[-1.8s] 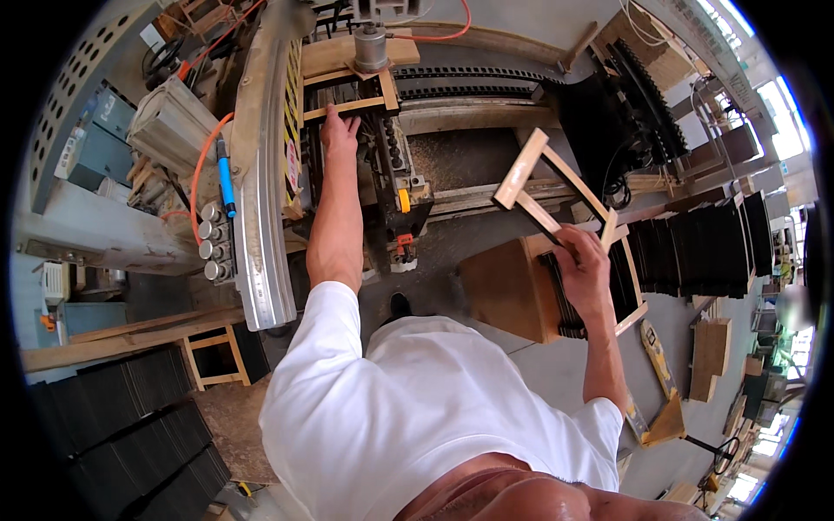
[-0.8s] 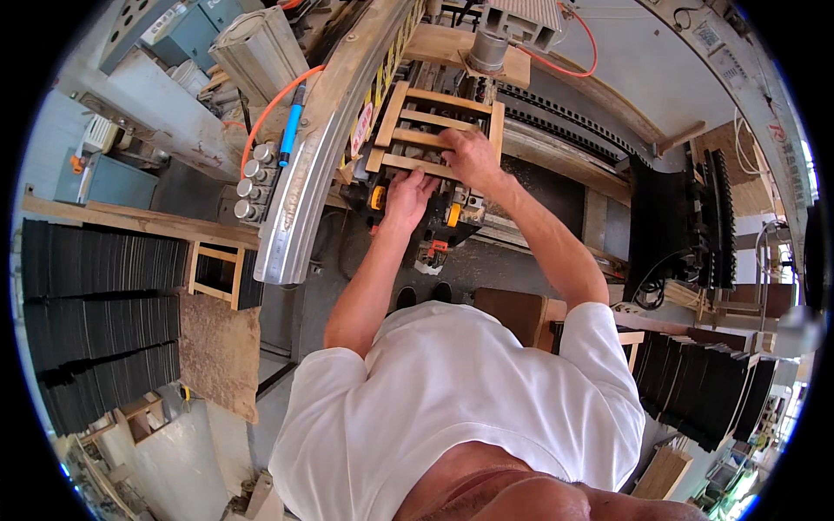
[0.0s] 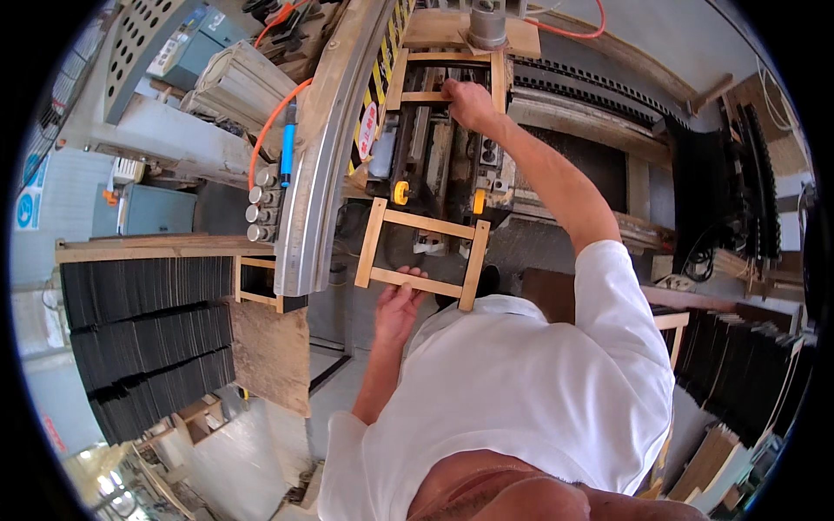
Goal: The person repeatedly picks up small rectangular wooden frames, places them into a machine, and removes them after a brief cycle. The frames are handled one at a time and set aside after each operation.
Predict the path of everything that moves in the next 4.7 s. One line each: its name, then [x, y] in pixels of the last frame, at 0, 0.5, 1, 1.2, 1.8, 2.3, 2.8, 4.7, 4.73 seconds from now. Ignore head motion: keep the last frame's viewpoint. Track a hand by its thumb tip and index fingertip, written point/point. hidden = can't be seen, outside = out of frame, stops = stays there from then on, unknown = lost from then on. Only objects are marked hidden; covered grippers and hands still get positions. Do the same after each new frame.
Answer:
small rectangular wooden frame: [422, 254] [388, 274] [383, 274] [389, 271] [409, 278] [413, 271] [397, 283] [256, 281] [256, 281]
small rectangular wooden frame: [447, 78] [449, 74] [451, 69] [452, 69] [450, 71] [450, 69] [447, 67] [416, 90] [416, 90]
left hand: [407, 285]/[408, 269] [372, 297]/[377, 287] [367, 293]/[370, 285] [376, 289]/[379, 282] [395, 294]/[395, 288] [401, 289]/[401, 284] [395, 299]/[396, 295] [292, 286]/[273, 279] [293, 286]/[274, 280]
right hand: [457, 102]/[448, 94] [459, 96]/[452, 87] [455, 93]/[453, 81] [453, 94]/[452, 84] [444, 96]/[438, 88] [445, 99]/[440, 87] [450, 94]/[447, 84] [556, 283]/[563, 272] [570, 287]/[579, 275]

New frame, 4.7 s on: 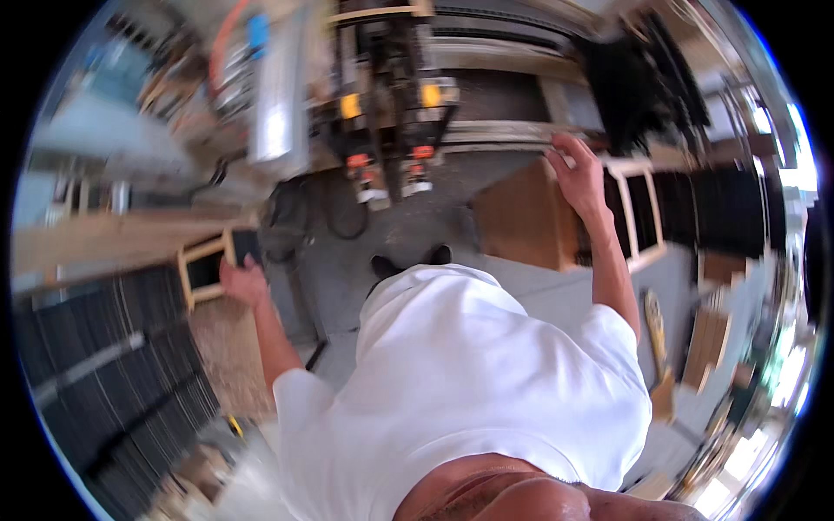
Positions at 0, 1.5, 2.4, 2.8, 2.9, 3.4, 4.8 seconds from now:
small rectangular wooden frame: [379, 4] [394, 2] [395, 46] [413, 98] [412, 121] [373, 181] [360, 195]
small rectangular wooden frame: [639, 215] [589, 100] [407, 34] [395, 13] [394, 12] [392, 11] [394, 1]
left hand: [250, 255]/[228, 254] [377, 12]/[377, 23] [396, 68]/[394, 60] [396, 143]/[391, 130] [396, 169]/[390, 154] [359, 220]/[356, 207] [357, 217]/[352, 212]
right hand: [553, 156]/[557, 144] [590, 142]/[591, 131] [422, 59]/[417, 49] [407, 36]/[399, 28] [406, 35]/[398, 28] [400, 31]/[393, 24] [397, 23]/[385, 16]

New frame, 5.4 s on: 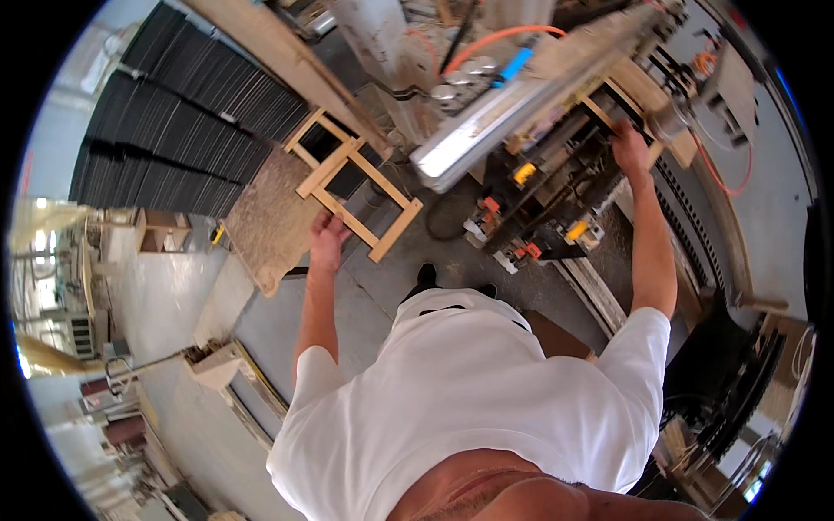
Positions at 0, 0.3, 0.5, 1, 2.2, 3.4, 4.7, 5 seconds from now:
small rectangular wooden frame: [360, 197] [314, 162] [322, 150] stops
small rectangular wooden frame: [620, 117] [615, 117] [627, 132] [627, 132] [627, 132] [595, 155] [463, 222] [439, 226]
small rectangular wooden frame: [604, 449] [604, 449] [604, 449] [604, 449] [648, 424] [604, 154] [611, 124] [613, 126]
left hand: [338, 214]/[341, 207] [292, 177]/[296, 174] [302, 160]/[304, 161] [342, 170]/[340, 168] [576, 156]/[575, 158] [575, 175]/[583, 166] [426, 240]/[434, 229] [408, 240]/[414, 231]
right hand: [614, 138]/[618, 126] [615, 133]/[623, 129] [592, 160]/[600, 152] [563, 265]/[572, 258] [611, 444]/[619, 444] [592, 184]/[599, 176] [606, 147]/[608, 138] [606, 150]/[607, 141]

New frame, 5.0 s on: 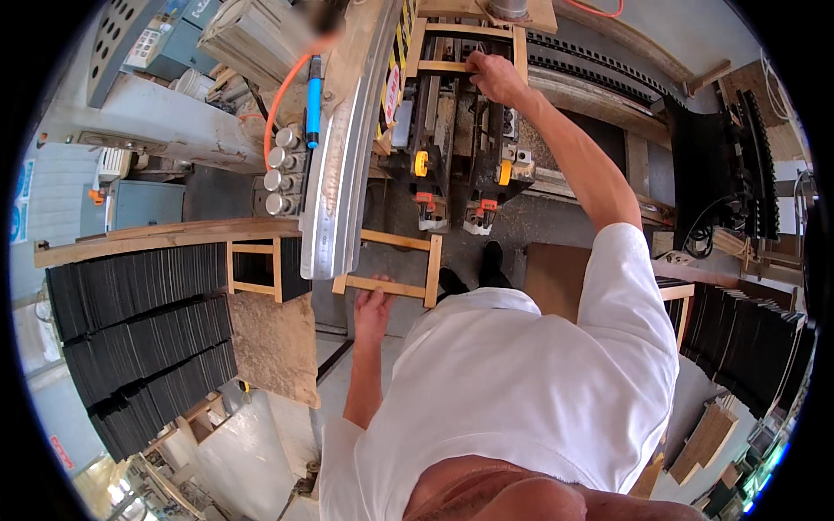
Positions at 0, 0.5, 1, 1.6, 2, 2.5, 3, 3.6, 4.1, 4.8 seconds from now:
small rectangular wooden frame: [390, 264] [391, 263] [391, 269] [394, 258] [393, 266] [402, 271] [398, 262] [356, 293] [259, 302] [252, 267]
small rectangular wooden frame: [467, 49] [471, 48] [471, 37] [467, 39] [469, 42] [468, 41] [468, 38] [468, 35] [454, 41] [483, 56]
left hand: [379, 288]/[378, 276] [380, 288]/[379, 277] [380, 293]/[379, 284] [385, 281]/[384, 273] [382, 283]/[382, 276] [391, 285]/[389, 281] [390, 280]/[390, 275] [352, 311]/[346, 303] [260, 325]/[260, 319] [259, 279]/[259, 282]
right hand: [478, 76]/[472, 67] [480, 76]/[474, 66] [478, 66]/[471, 57] [473, 63]/[461, 52] [474, 61]/[459, 49] [469, 61]/[456, 50] [469, 59]/[457, 48] [470, 62]/[463, 46] [461, 48]/[468, 29] [475, 244]/[476, 234]

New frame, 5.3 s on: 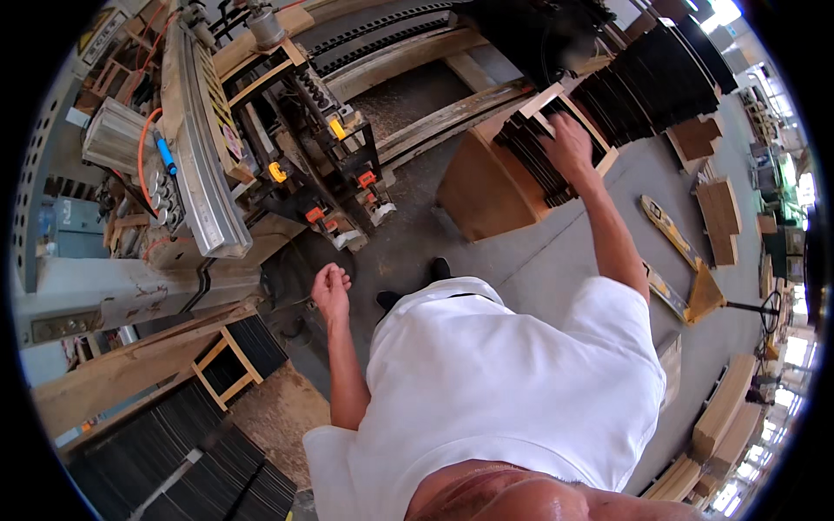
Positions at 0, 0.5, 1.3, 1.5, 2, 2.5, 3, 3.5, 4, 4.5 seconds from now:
small rectangular wooden frame: [257, 70] [257, 70] [259, 73] [256, 76] [269, 97] [299, 133] [305, 195] [313, 260] [328, 239] [316, 259]
small rectangular wooden frame: [569, 133] [565, 127] [479, 68] [416, 52] [275, 95] [260, 79] [252, 76] stops
left hand: [332, 268]/[333, 264] [313, 178]/[315, 177] [245, 95]/[256, 101] [251, 95]/[257, 102] [289, 130]/[285, 121] [309, 181]/[302, 172] [322, 247]/[312, 237] [323, 293]/[317, 288] [335, 269]/[332, 265] [326, 285]/[324, 283]
right hand: [542, 139]/[548, 126] [577, 144]/[578, 134] [501, 95]/[496, 83] [442, 76]/[435, 65] [305, 105]/[297, 98] [284, 91]/[275, 85] [275, 88]/[266, 84] stops

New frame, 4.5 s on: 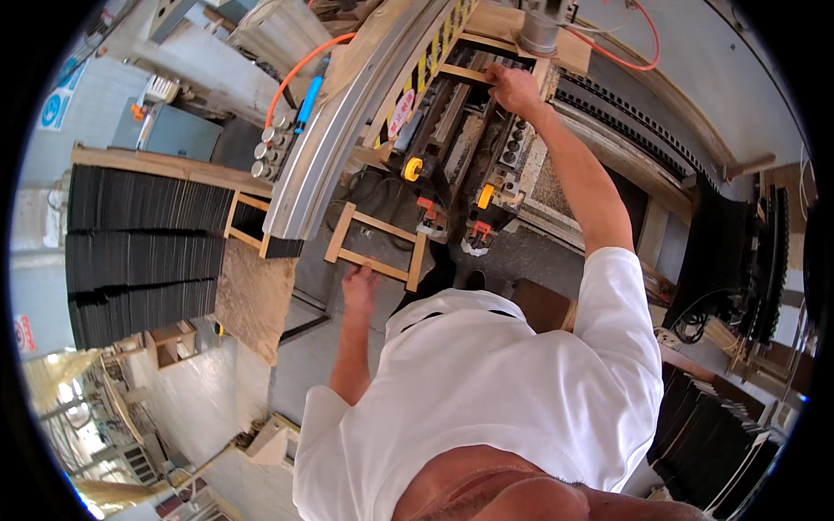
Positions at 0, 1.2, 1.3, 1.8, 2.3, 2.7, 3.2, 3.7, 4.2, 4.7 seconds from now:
small rectangular wooden frame: [377, 246] [248, 222] stops
small rectangular wooden frame: [491, 61] [491, 74] [491, 74] [491, 74] [491, 74] [491, 74] [496, 66] [477, 120] [468, 138] [428, 221]
small rectangular wooden frame: [612, 390] [612, 390] [612, 390] [607, 395] [621, 385] [642, 343] [623, 301] [496, 118] [485, 100] [482, 69]
left hand: [366, 263]/[368, 258] [248, 234]/[247, 237] [255, 236]/[247, 236] [399, 268]/[400, 260] [438, 227]/[440, 222] [464, 111]/[471, 116] [476, 68]/[479, 78] [468, 152]/[472, 140] [457, 158]/[462, 148] [406, 254]/[408, 238]
right hand: [495, 90]/[493, 77] [461, 187]/[466, 178] [475, 210]/[479, 203] [587, 349]/[605, 345] [598, 397]/[608, 397] [601, 378]/[612, 377] [593, 332]/[603, 328] [494, 152]/[496, 143] [487, 130]/[485, 115] [478, 94]/[472, 84]

